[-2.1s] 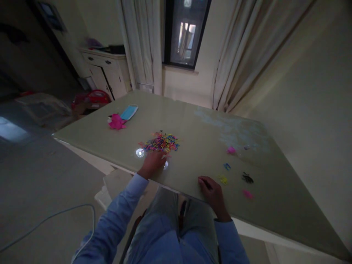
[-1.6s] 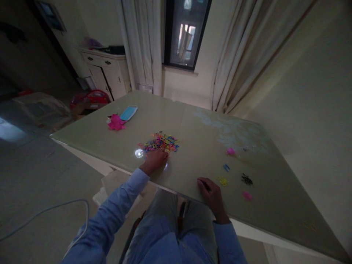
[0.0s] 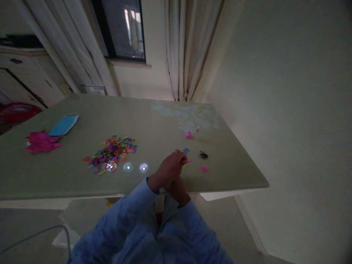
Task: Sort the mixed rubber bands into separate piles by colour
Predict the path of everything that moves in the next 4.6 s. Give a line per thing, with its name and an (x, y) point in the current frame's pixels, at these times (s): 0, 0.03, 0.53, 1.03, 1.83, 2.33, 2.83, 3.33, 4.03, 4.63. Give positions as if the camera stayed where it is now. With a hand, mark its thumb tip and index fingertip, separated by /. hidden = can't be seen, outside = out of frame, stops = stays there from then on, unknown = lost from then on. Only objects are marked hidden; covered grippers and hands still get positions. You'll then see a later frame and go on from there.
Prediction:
pink rubber band: (189, 161) (192, 162) (203, 166) hidden hidden hidden hidden hidden hidden hidden
pink rubber band: hidden hidden hidden hidden hidden hidden (142, 137) (141, 135) (165, 159) (209, 168)
left hand: (184, 161)/(185, 163) (187, 161)/(188, 163) (199, 163)/(199, 164) (198, 161)/(198, 163) (142, 171)/(143, 171) (140, 172)/(142, 173) stops

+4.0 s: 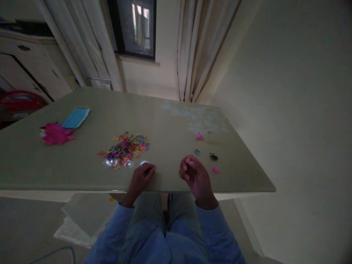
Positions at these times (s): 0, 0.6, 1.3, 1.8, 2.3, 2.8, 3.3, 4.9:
pink rubber band: (188, 159) (220, 170) (220, 170) hidden hidden hidden hidden hidden
pink rubber band: hidden hidden hidden hidden hidden hidden (157, 159) (214, 168)
left hand: (155, 168)/(155, 170) (156, 168)/(154, 169) (156, 168)/(154, 169) (154, 167)/(154, 167) (132, 154)/(132, 156) (133, 154)/(133, 155) (157, 158)/(156, 160) (211, 164)/(212, 165)
right hand: (189, 162)/(189, 165) (223, 170)/(221, 171) (223, 171)/(220, 171) (171, 175)/(168, 174) (175, 171)/(172, 171) stops

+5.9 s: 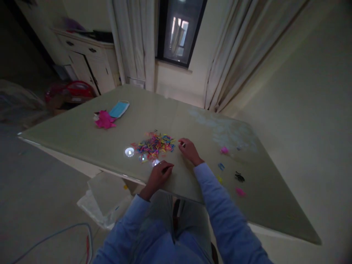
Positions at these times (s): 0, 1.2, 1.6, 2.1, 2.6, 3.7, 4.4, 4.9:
pink rubber band: hidden (186, 153) (211, 169) (229, 176) (250, 194) hidden hidden hidden
left hand: (171, 167)/(174, 167) (170, 167)/(173, 167) (171, 167)/(172, 166) (171, 167)/(171, 166) (173, 167)/(172, 165) (172, 166)/(173, 165) (156, 151)/(157, 150) (156, 143)/(156, 143)
right hand: (180, 146)/(178, 142) (187, 155)/(187, 156) (215, 170)/(213, 170) (235, 178)/(232, 176) (255, 194)/(252, 193) (194, 184)/(191, 183) (194, 181)/(191, 181) (194, 181)/(191, 181)

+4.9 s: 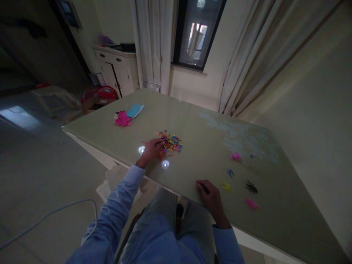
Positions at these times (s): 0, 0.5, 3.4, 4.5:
right hand: (199, 184)/(196, 184) (199, 184)/(195, 184) (198, 183)/(194, 179) (183, 147)/(180, 147)

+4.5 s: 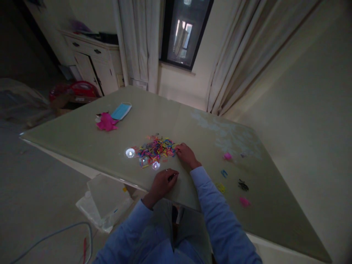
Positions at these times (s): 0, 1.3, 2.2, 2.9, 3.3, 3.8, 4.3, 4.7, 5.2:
blue rubber band: hidden (177, 149) (218, 179) (225, 173) hidden hidden hidden hidden hidden
blue rubber band: hidden hidden hidden hidden hidden hidden hidden (173, 154) (210, 170)
left hand: (176, 175)/(179, 174) (176, 175)/(178, 174) (175, 174)/(176, 173) (175, 174)/(175, 173) (176, 174)/(176, 173) (175, 168)/(175, 166) (171, 157)/(171, 156) (172, 155)/(172, 157) (209, 175)/(204, 180)
right hand: (176, 150)/(174, 150) (178, 150)/(176, 149) (220, 181)/(217, 177) (228, 171)/(226, 171) (224, 176)/(221, 174) (194, 182)/(190, 181) (195, 183)/(191, 182) stops

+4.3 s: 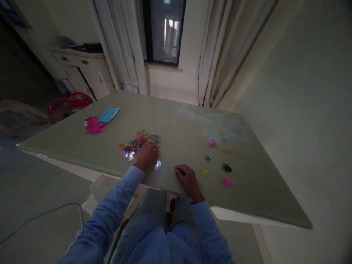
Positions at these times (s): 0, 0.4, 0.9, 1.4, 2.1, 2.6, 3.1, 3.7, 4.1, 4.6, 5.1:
blue rubber band: hidden (158, 147) (179, 153) (205, 155) (209, 158) hidden hidden hidden hidden hidden hidden
blue rubber band: hidden hidden hidden hidden hidden hidden hidden (162, 141) (165, 144) (188, 158) (211, 158)
left hand: (156, 149)/(157, 149) (157, 147)/(158, 150) (177, 157)/(175, 162) (202, 156)/(201, 157) (205, 154)/(205, 156) (166, 163)/(165, 165) (162, 166)/(164, 168) stops
right hand: (176, 169)/(174, 170) (176, 169)/(174, 170) (176, 171)/(174, 171) (177, 172)/(174, 173) (175, 175)/(172, 172) (175, 171)/(173, 171) (165, 148)/(164, 147) (162, 143)/(161, 145) (165, 145)/(166, 149) (186, 163)/(185, 167) (214, 159)/(213, 161)

